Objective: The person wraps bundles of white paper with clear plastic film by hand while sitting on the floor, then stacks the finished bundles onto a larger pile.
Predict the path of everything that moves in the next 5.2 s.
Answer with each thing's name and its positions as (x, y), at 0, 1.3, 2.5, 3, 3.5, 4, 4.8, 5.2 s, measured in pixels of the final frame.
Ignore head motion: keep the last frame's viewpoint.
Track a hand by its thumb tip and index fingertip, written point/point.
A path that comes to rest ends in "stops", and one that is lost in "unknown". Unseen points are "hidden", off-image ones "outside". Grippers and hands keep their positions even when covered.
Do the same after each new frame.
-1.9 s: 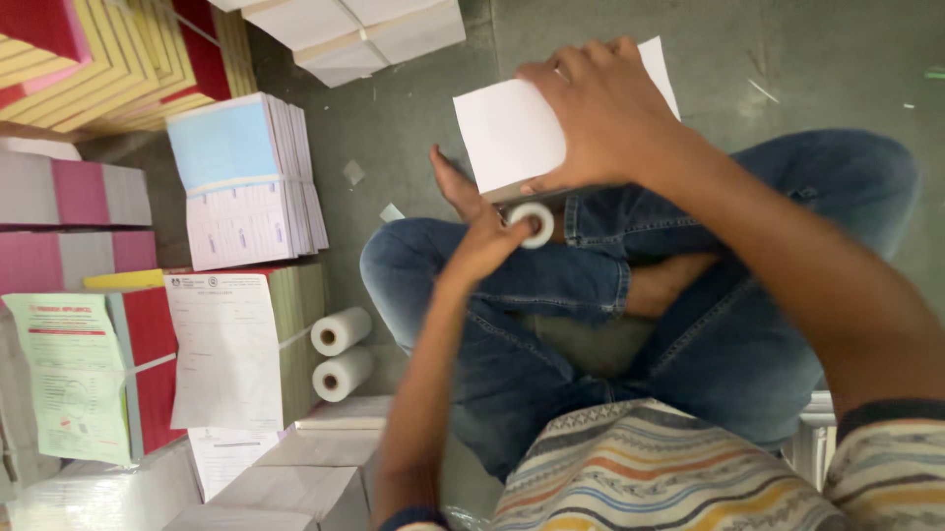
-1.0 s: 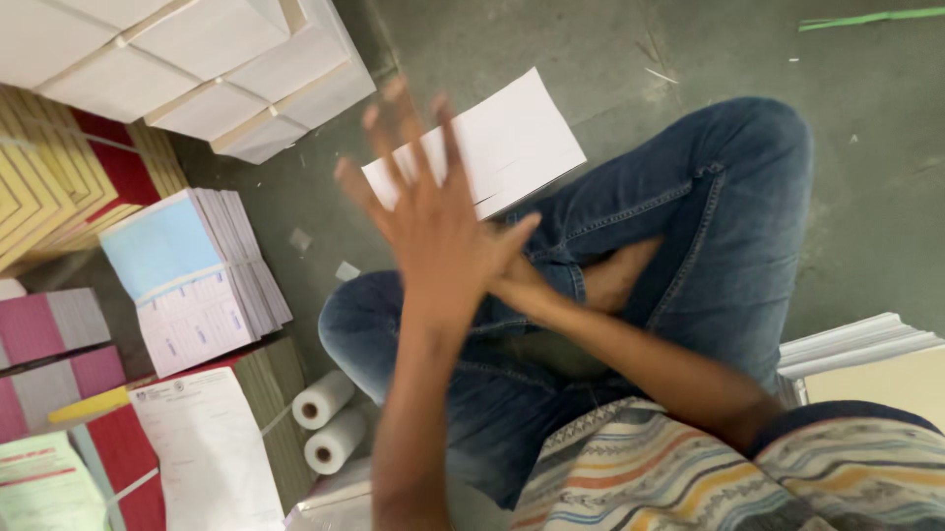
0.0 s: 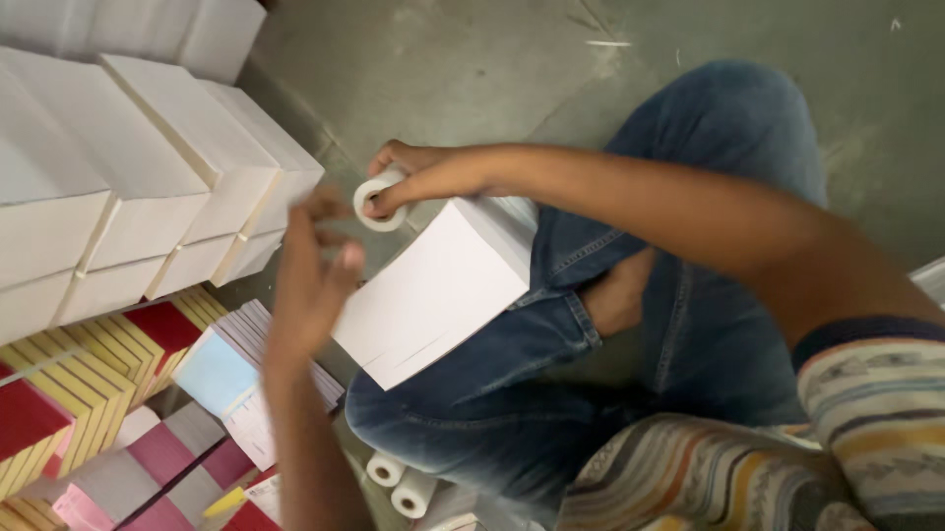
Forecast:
bundle of white paper with tan cover: (440, 288) (394, 249) (407, 257) (424, 259) (418, 256) (406, 264) (405, 298) (441, 256)
roll of clear plastic film: (384, 202) (417, 368) (517, 318) (376, 45) (330, 141) (289, 327) (442, 338) (453, 354)
left hand: (366, 248)/(335, 199) (409, 380)/(376, 317) (430, 238)/(357, 196) (454, 242)/(406, 212) (313, 147)/(337, 101) (289, 340)/(274, 265) (433, 344)/(390, 292) (438, 364)/(395, 313)
right hand: (372, 208)/(375, 177) (416, 318)/(334, 225) (507, 332)/(491, 266) (368, 57)/(361, 21) (320, 121)/(324, 104) (368, 267)/(355, 206) (394, 318)/(389, 268) (468, 350)/(455, 294)

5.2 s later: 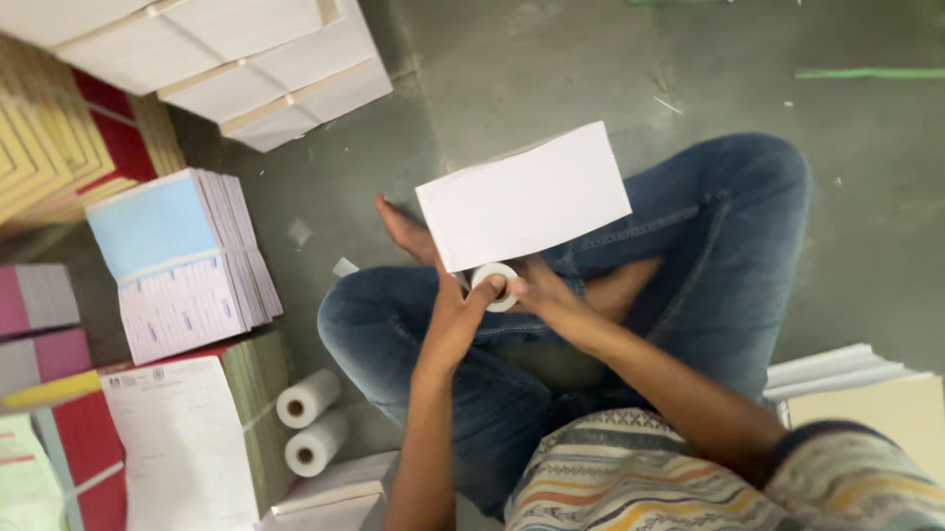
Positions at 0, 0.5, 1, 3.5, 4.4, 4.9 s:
bundle of white paper with tan cover: (524, 199) (516, 178) (508, 194) (491, 95) (485, 87) (503, 90)
roll of clear plastic film: (495, 286) (584, 249) (560, 180) (404, 105) (504, 197) (499, 199)
left hand: (496, 276)/(459, 230) (467, 159)/(443, 148) (479, 178)/(458, 161) (409, 78)/(391, 69) (508, 192)/(454, 172) (463, 172)/(470, 167)
right hand: (520, 280)/(502, 248) (577, 260)/(589, 215) (561, 226)/(557, 127) (469, 50)/outside (504, 134)/(511, 112) (506, 198)/(507, 191)

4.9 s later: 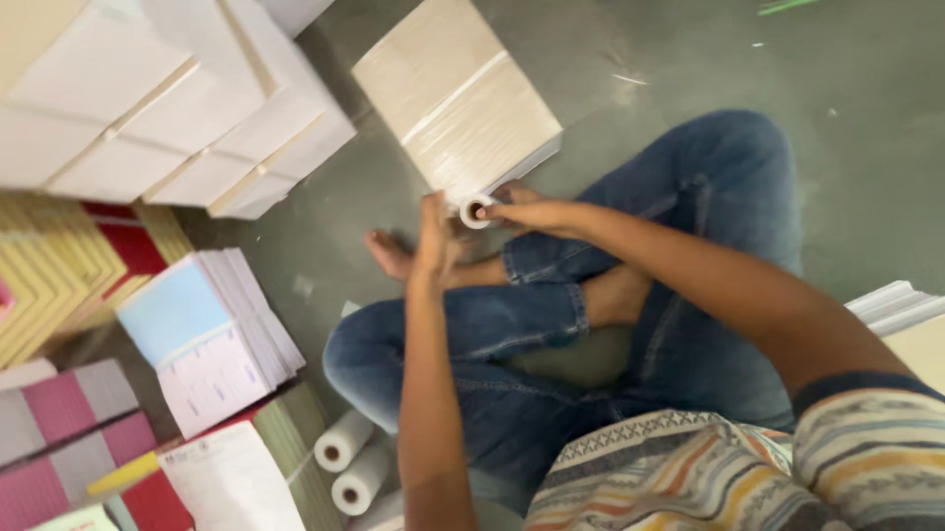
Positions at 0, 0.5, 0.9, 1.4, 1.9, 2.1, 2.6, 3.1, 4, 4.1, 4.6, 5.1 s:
bundle of white paper with tan cover: (459, 106) (463, 100) (462, 109) (460, 141) (480, 116) (473, 141) (450, 199) (496, 193) (509, 177) (504, 177) (535, 236) (548, 207)
roll of clear plastic film: (477, 212) (577, 165) (529, 52) (498, 64) (530, 78) (575, 145) (535, 157) (564, 117) (399, 228) (428, 223) (471, 296) (477, 305)
left hand: (436, 194)/(445, 185) (536, 93)/(545, 105) (535, 107)/(538, 118) (390, 7)/(382, 41) (450, 73)/(403, 66) (493, 192)/(430, 124) (491, 241)/(414, 149) (595, 184)/(519, 90) (407, 256)/(365, 154) (434, 263)/(394, 164) (428, 271)/(435, 239) (475, 283)/(465, 259)
right hand: (481, 212)/(485, 202) (587, 164)/(596, 151) (528, 57)/(540, 57) (498, 55)/(504, 43) (529, 110)/(522, 50) (588, 196)/(558, 110) (528, 212)/(523, 124) (577, 173)/(581, 46) (535, 133)/(516, 69) (530, 140)/(509, 83) (585, 256)/(572, 229) (498, 131)/(521, 121)

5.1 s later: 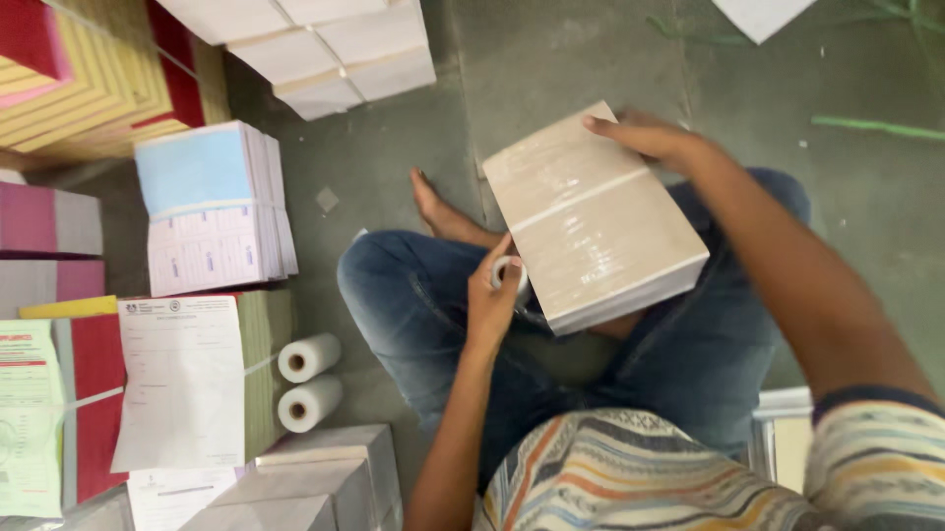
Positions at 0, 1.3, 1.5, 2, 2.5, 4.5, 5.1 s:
bundle of white paper with tan cover: (594, 218) (553, 101) (553, 116) (567, 119) (571, 97) (540, 30) (536, 33)
roll of clear plastic film: (509, 277) (460, 161) (458, 164) (423, 154) (506, 122) (595, 0) (617, 50)
left hand: (519, 254)/(511, 233) (473, 198)/(453, 105) (459, 200)/(439, 110) (449, 189)/(380, 101) (540, 175)/(454, 76) outside unknown
right hand: (586, 129)/(599, 132) (621, 140)/(590, 40) (627, 153)/(581, 49) (525, 184)/(506, 78) (540, 204)/(484, 73) outside (607, 38)/(616, 28)

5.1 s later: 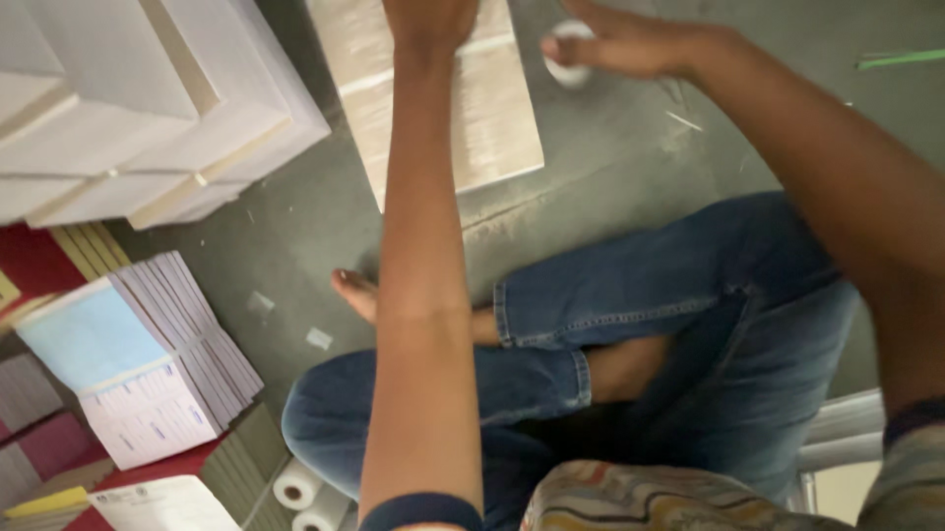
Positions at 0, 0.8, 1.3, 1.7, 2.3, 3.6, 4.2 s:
bundle of white paper with tan cover: (442, 70) (432, 100) (424, 100) (421, 97) (480, 152) (515, 154) (509, 162)
roll of clear plastic film: (570, 53) (508, 205) (414, 227) (314, 159) (427, 239) (355, 127) (375, 33)
right hand: (549, 51)/(565, 7) (505, 189)/(541, 123) (498, 144)/(519, 86) (492, 145)/(517, 87) (554, 147)/(574, 114) (579, 159)/(612, 128) (571, 164)/(602, 139)

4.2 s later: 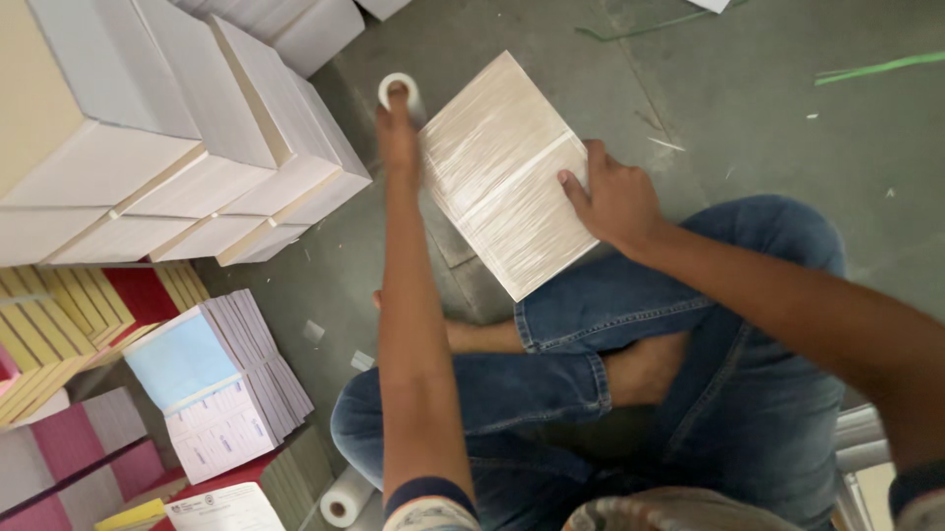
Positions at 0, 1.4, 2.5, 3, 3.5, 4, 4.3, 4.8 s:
bundle of white paper with tan cover: (509, 177) (515, 177) (468, 185) (474, 191) (482, 210) (477, 202) (488, 202) (474, 201)
roll of clear plastic film: (400, 97) (620, 115) (553, 95) (614, 144) (537, 356) (839, 371) (898, 294) (905, 330)
left hand: (395, 91)/(394, 95) (449, 95)/(443, 119) (386, 241)/(397, 264) (577, 222)/(545, 123) (583, 247)/(574, 154) (577, 181)/(544, 126) (558, 173)/(518, 121) (371, 235)/(334, 216)
right hand: (562, 173)/(587, 151) (609, 117)/(596, 79) (551, 99)/(538, 36) (605, 149)/(580, 90) (527, 370)/(564, 320) (831, 403)/(830, 339) (905, 281)/(897, 279) (791, 179)/(801, 128)

